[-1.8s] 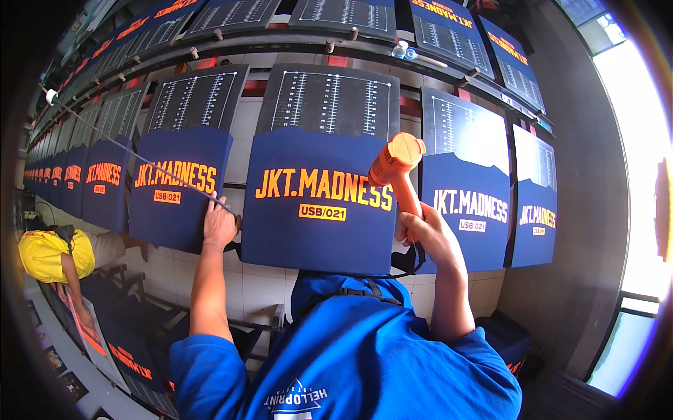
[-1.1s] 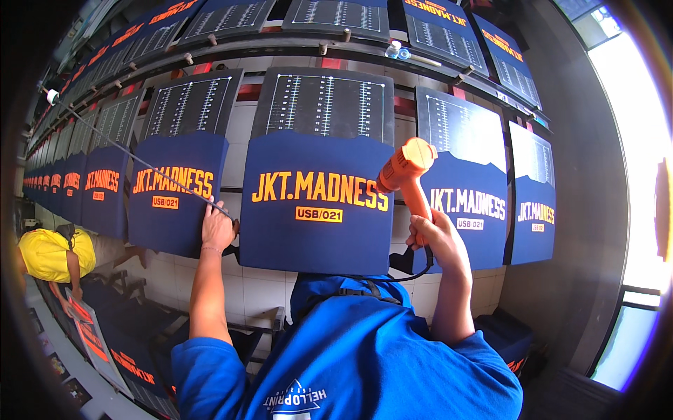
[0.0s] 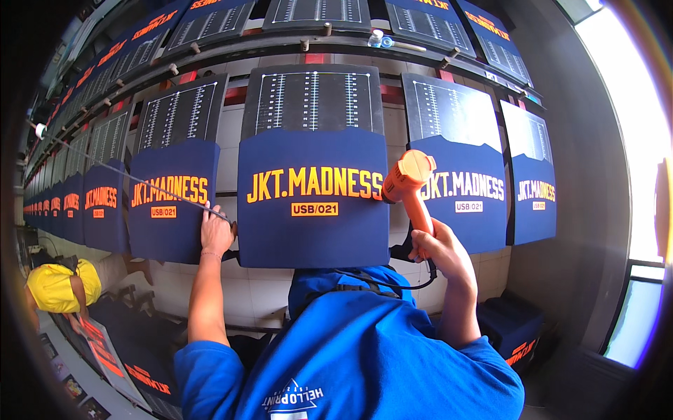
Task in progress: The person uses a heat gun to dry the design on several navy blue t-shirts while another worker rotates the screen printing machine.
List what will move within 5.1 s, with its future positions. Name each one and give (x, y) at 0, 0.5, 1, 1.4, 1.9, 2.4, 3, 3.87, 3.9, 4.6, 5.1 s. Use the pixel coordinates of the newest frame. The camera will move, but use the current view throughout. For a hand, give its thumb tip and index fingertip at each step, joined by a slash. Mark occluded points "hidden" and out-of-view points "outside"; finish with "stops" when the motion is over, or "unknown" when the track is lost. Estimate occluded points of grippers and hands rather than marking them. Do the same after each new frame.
orange heat gun: (408, 182) (372, 196) (354, 200) (347, 198) (330, 199) (316, 196) (296, 195) (482, 215) (493, 217) (543, 191) (535, 176)
black power cord: (171, 194) (164, 185) (157, 188) (160, 196) (160, 191) (158, 191) (156, 186) (234, 271) (245, 269) (312, 184) (320, 153)
left hand: (236, 223)/(223, 222) (236, 214)/(232, 217) (219, 213)/(215, 195) (209, 213)/(194, 192) (211, 211)/(193, 195) (218, 214)/(201, 195) (221, 213)/(206, 193) (305, 274)/(310, 252) (315, 273)/(320, 250) (383, 213)/(386, 191) (379, 178)/(375, 156)
right hand: (416, 230)/(414, 233) (380, 244)/(377, 247) (353, 252)/(355, 252) (346, 250)/(349, 251) (332, 251)/(336, 250) (320, 250)/(323, 251) (301, 252)/(307, 250) (470, 264)/(467, 249) (479, 265)/(477, 251) (540, 221)/(536, 223) (536, 206)/(532, 209)

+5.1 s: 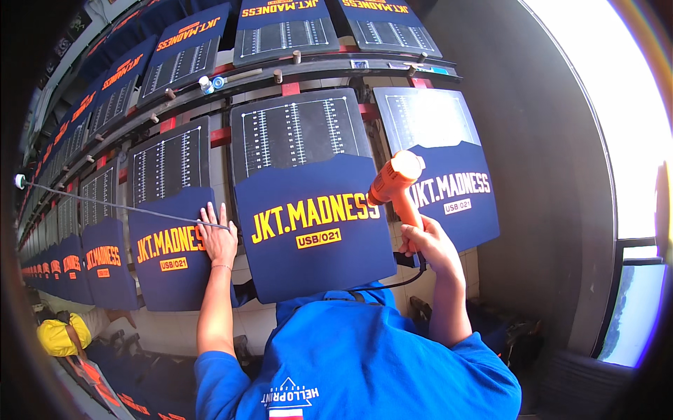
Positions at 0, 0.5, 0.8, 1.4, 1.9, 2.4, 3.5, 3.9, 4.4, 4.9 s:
orange heat gun: (397, 182) (395, 178) (393, 184) (404, 202) (384, 205) (383, 191) (361, 182) (370, 202) (352, 195) (343, 180)
black power cord: (168, 216) (168, 215) (169, 216) (165, 213) (163, 200) (167, 208) stops
left hand: (230, 223)/(221, 204) (225, 222)/(214, 204) (223, 222)/(211, 204) (223, 220)/(205, 205) (222, 205)/(202, 192) (210, 214)/(190, 209) (173, 255)/(159, 256) (178, 249)/(162, 246) (203, 243)/(186, 233) (181, 229)/(166, 222)
right hand: (402, 227)/(402, 229) (399, 223)/(399, 223) (401, 232)/(400, 231) (405, 248)/(406, 249) (385, 253)/(387, 253) (383, 238)/(385, 240) (366, 229)/(368, 231) (376, 250)/(377, 249) (359, 245)/(362, 246) (350, 230)/(353, 230)

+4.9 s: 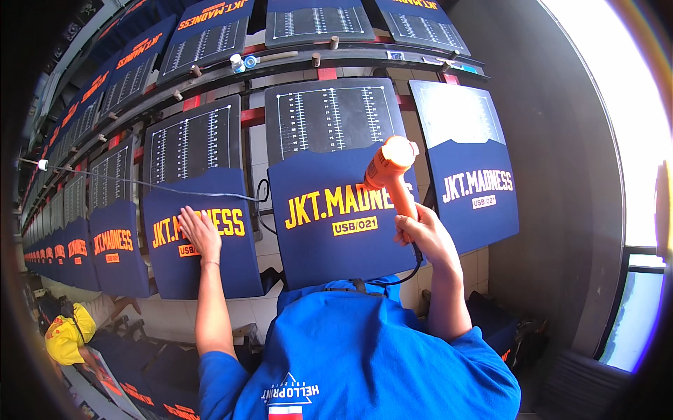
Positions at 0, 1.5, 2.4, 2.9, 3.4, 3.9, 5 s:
orange heat gun: (391, 168) (378, 166) (375, 170) (364, 174) (368, 189) (357, 176) (348, 184)
black power cord: (187, 192) (185, 197) (188, 217) (191, 215) (191, 219) (189, 211) (186, 217)
left hand: (203, 213)/(186, 206) (264, 211)/(266, 217) (271, 228)/(269, 227) stops
right hand: (398, 218)/(398, 218) (386, 218)/(386, 218) (389, 217)/(391, 220) (382, 222)/(385, 223) (387, 242)/(386, 238) (380, 227)/(383, 228) (363, 232)/(367, 235)

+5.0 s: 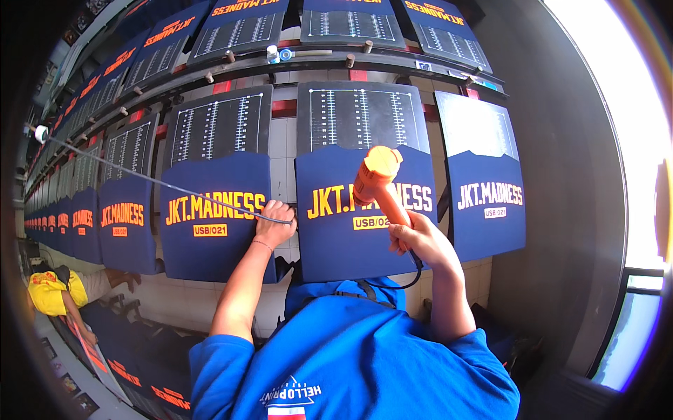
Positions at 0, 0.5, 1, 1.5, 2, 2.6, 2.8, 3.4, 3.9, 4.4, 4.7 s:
orange heat gun: (377, 178) (365, 169) (366, 194) (361, 172) (347, 171) (356, 196) (350, 195) (332, 196) (329, 174) (331, 172) (318, 170)
black power cord: (205, 197) (206, 192) (205, 199) (206, 192) (193, 208) (195, 201) (195, 199) (195, 199) (195, 212) (194, 195) (195, 199)
left hand: (292, 217)/(289, 217) (296, 215)/(292, 216) (298, 215)/(293, 216) (296, 215)/(293, 215) (280, 220)/(279, 199) unknown
right hand: (388, 224)/(391, 229) (365, 215)/(368, 220) (369, 243)/(372, 248) (359, 220)/(361, 224) (346, 220)/(351, 223) (358, 247)/(362, 248) (352, 250)/(355, 248) (337, 249)/(343, 248) (334, 226)/(340, 228) (333, 224)/(340, 225) (324, 222)/(331, 223)

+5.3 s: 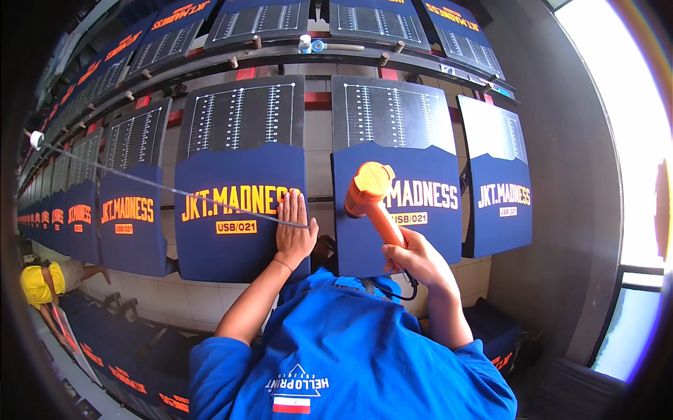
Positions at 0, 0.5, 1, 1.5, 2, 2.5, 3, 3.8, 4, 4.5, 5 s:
orange heat gun: (370, 193) (365, 184) (373, 180) (423, 207) (419, 206) (423, 208) (438, 206) (451, 208) (455, 210) (412, 212) (504, 197)
black power cord: (213, 201) (218, 188) (215, 225) (226, 213) (223, 213) (225, 212) (227, 210) (225, 216) (226, 209) (222, 216) (208, 248)
left hand: (312, 221)/(299, 194) (310, 225)/(295, 200) (313, 243)/(301, 218) (308, 239)/(296, 216) (302, 234)/(289, 213) unknown
right hand: (384, 246)/(385, 246) (381, 237)/(381, 235) (394, 229)/(394, 228) (442, 253)/(439, 251) (441, 251)/(437, 248) (445, 251)/(441, 247) (455, 250)/(451, 246) (467, 249)/(462, 247) (469, 250)/(465, 249) (430, 257)/(425, 255) (502, 239)/(493, 228)

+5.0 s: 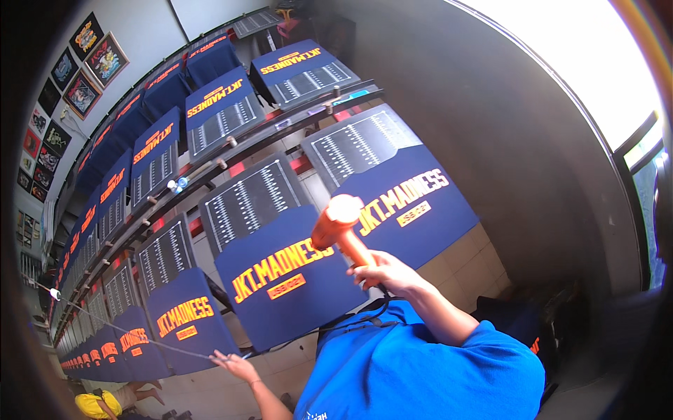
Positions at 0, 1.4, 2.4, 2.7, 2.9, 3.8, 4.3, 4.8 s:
orange heat gun: (339, 226) (457, 148) (451, 148) (458, 152) (460, 153) (451, 160) (446, 147) (438, 148)
black power cord: (173, 349) (263, 274) (243, 187) (267, 237) (269, 265) (270, 291) (269, 269) (250, 226)
left hand: (227, 355)/(213, 350) (329, 263)/(334, 263) (270, 172)/(275, 172) (318, 223)/(327, 227) (334, 245)/(341, 249) (345, 277)/(348, 274) (338, 257)/(339, 257) (291, 216)/(278, 209)
right hand: (356, 272)/(352, 262) (469, 172)/(470, 178) (465, 171)/(465, 178) (470, 177)/(471, 183) (473, 178)/(473, 184) (467, 184)/(467, 191) (459, 169)/(458, 177) (452, 170)/(451, 177)

